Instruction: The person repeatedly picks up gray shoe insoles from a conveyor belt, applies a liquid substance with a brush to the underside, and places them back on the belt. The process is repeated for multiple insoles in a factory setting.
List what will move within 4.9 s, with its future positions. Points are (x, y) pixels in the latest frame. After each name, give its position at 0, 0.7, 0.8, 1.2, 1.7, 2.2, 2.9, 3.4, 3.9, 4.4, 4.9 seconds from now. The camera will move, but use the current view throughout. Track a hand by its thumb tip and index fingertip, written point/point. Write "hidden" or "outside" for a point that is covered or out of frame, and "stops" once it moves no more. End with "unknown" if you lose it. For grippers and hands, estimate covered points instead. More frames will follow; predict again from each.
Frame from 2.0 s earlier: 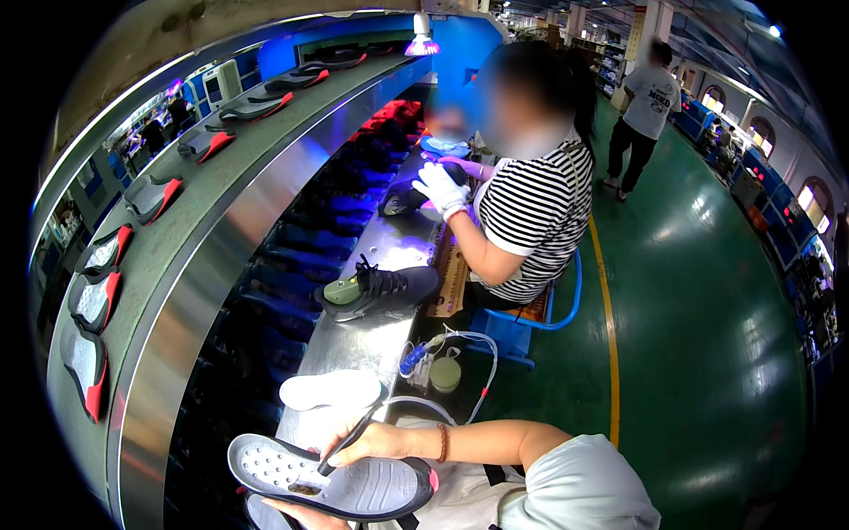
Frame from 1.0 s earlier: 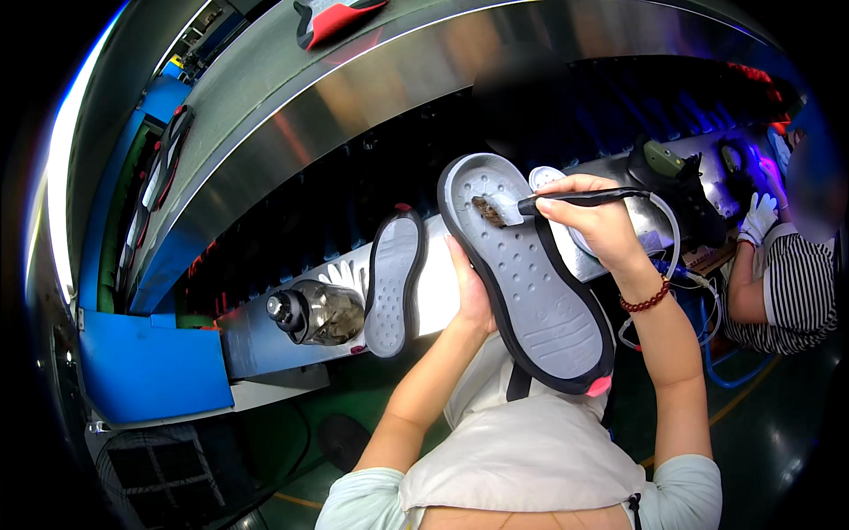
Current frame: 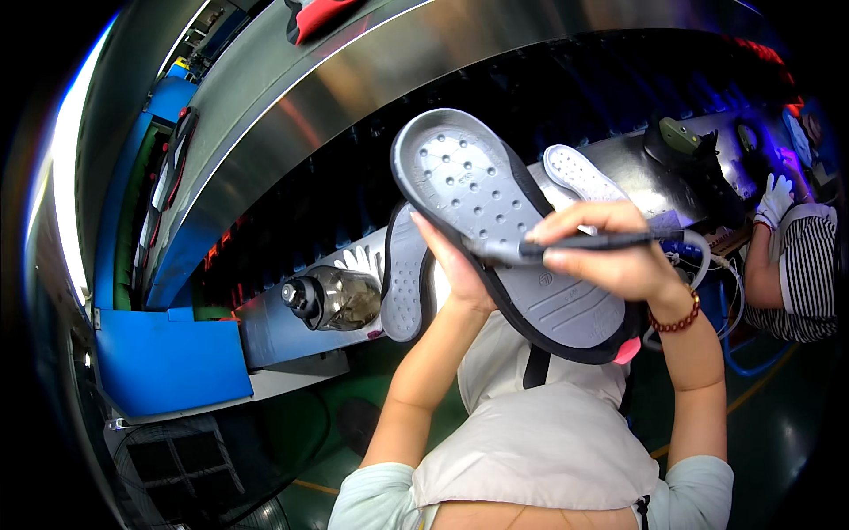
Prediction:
gray shoe sole with black rim and red tip: (511, 238) (455, 203) (458, 202) (443, 177) (466, 128) (463, 136) (480, 136) (559, 178) (563, 262) (534, 248) (513, 241)
black glue brush with hose: (577, 244) (619, 296) (624, 262) (622, 282) (603, 254) (579, 310) (592, 292) (600, 298) (642, 311) (639, 289) (594, 198)
left hand: (403, 222)/(466, 178) (340, 208)/(401, 144) (335, 207)/(396, 143) (315, 184)/(389, 120) (356, 291)/(465, 146) (392, 217)/(444, 169) (369, 199)/(425, 151) (448, 182)/(504, 169) (506, 225)/(537, 220) (438, 225)/(484, 210) (458, 196)/(536, 189)
right hand: (557, 269)/(546, 243) (598, 310)/(589, 292) (610, 301)/(603, 278) (612, 299)/(603, 277) (616, 270)/(605, 241) (570, 317)/(567, 296) (579, 309)/(571, 290) (589, 340)/(582, 326) (608, 324)/(596, 314) (623, 307)/(611, 291) (580, 206)/(571, 190)

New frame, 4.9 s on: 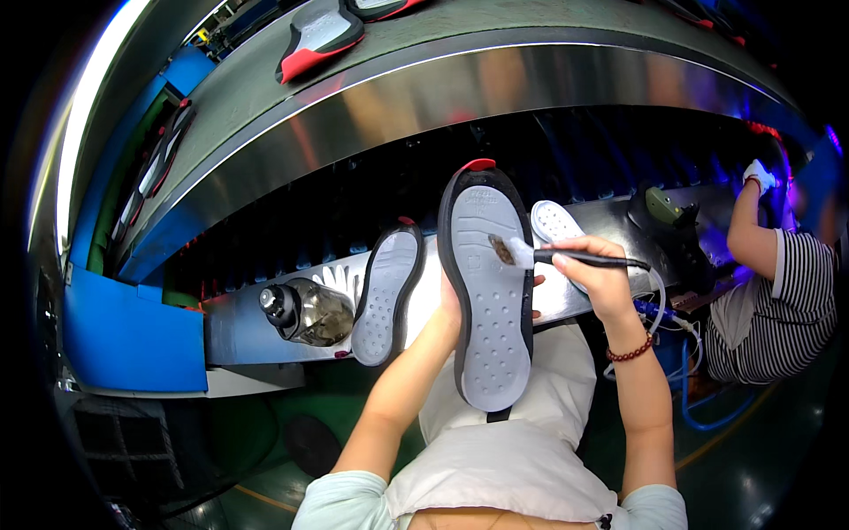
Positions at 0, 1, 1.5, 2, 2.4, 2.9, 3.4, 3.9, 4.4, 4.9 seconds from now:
gray shoe sole with black rim and red tip: (488, 285) (473, 291) (490, 286) (448, 241) (430, 228) (417, 217) (514, 190) (552, 290) (529, 318) (503, 321)
black glue brush with hose: (570, 257) (553, 377) (564, 281) (568, 326) (593, 311) (596, 343) (569, 343) (593, 348) (627, 357) (632, 362)
left hand: (444, 236)/(517, 239) (413, 248)/(474, 232) (416, 241)/(481, 219) (365, 228)/(447, 164) (329, 230)/(424, 144) (304, 216)/(358, 145) (425, 239)/(497, 211) (529, 266)/(550, 286) (505, 280)/(526, 295) (453, 284)/(482, 300)
right hand: (557, 262)/(551, 247) (528, 371)/(522, 358) (538, 312)/(532, 286) (553, 338)/(546, 320) (567, 343)/(564, 328) (581, 353)/(577, 336) (565, 362)/(559, 342) (583, 372)/(570, 363) (602, 367)/(592, 356) (609, 367)/(602, 361)

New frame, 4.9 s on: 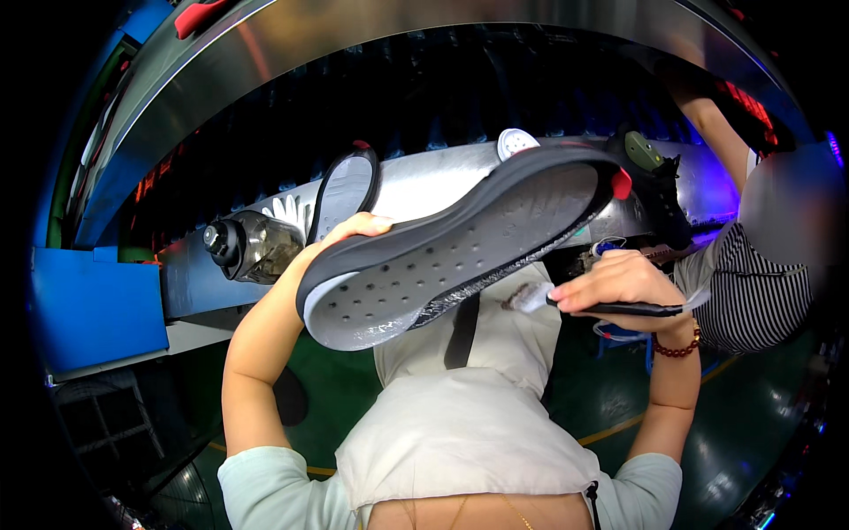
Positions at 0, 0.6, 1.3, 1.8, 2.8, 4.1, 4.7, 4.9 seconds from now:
gray shoe sole with black rim and red tip: (458, 249) (455, 232) (427, 229) (412, 241) (142, 83) (116, 90) stops
black glue brush with hose: (604, 306) (605, 257) (564, 226) (595, 251) (558, 237) (578, 224) (558, 160) (530, 136)
left hand: (401, 206)/(434, 226) (402, 208)/(438, 225) (381, 246)/(431, 243) (333, 294)/(386, 278) (95, 205)/(124, 124) (135, 329)/(125, 327) (104, 151)/(77, 176) (127, 100)/(85, 128)
right hand: (577, 309)/(569, 302) (577, 277)/(567, 257) (559, 231)/(551, 217) (590, 246)/(588, 231) (552, 229)/(550, 216) (574, 215)/(570, 205) (550, 151)/(547, 146) (524, 127)/(523, 124)

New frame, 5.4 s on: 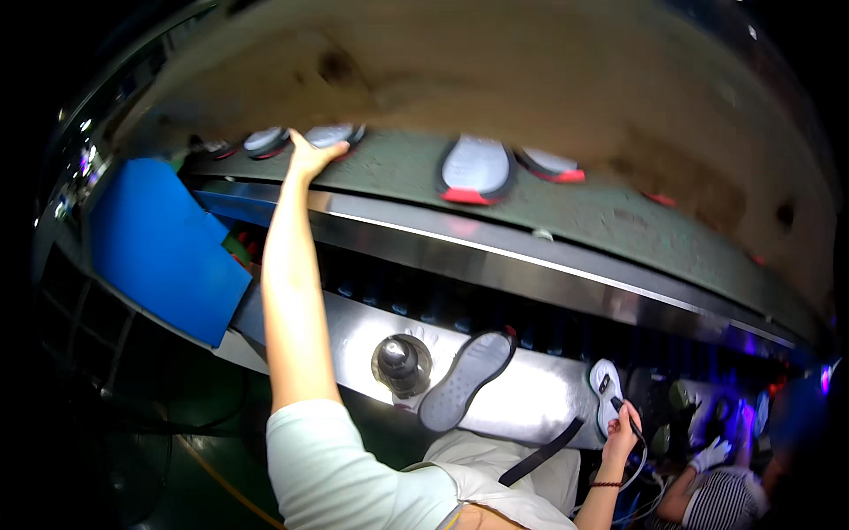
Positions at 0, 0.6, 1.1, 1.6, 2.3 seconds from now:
gray shoe sole with black rim and red tip: (333, 135) (355, 164) (355, 164) hidden hidden
black glue brush with hose: (624, 413) (609, 454) (599, 440) (593, 445) (600, 452)
gray shoe sole with black rim and red heel: (475, 170) (475, 168) (436, 208) (423, 288) (517, 391)
left hand: (345, 143)/(300, 119) (452, 200)/(436, 182) (381, 271)/(415, 238) (378, 359)/(399, 323) (511, 397)/(522, 365)
right hand: (625, 406)/(624, 401) (610, 454)/(611, 445) (601, 438)/(602, 429) (595, 441)/(596, 434) (598, 452)/(604, 445)

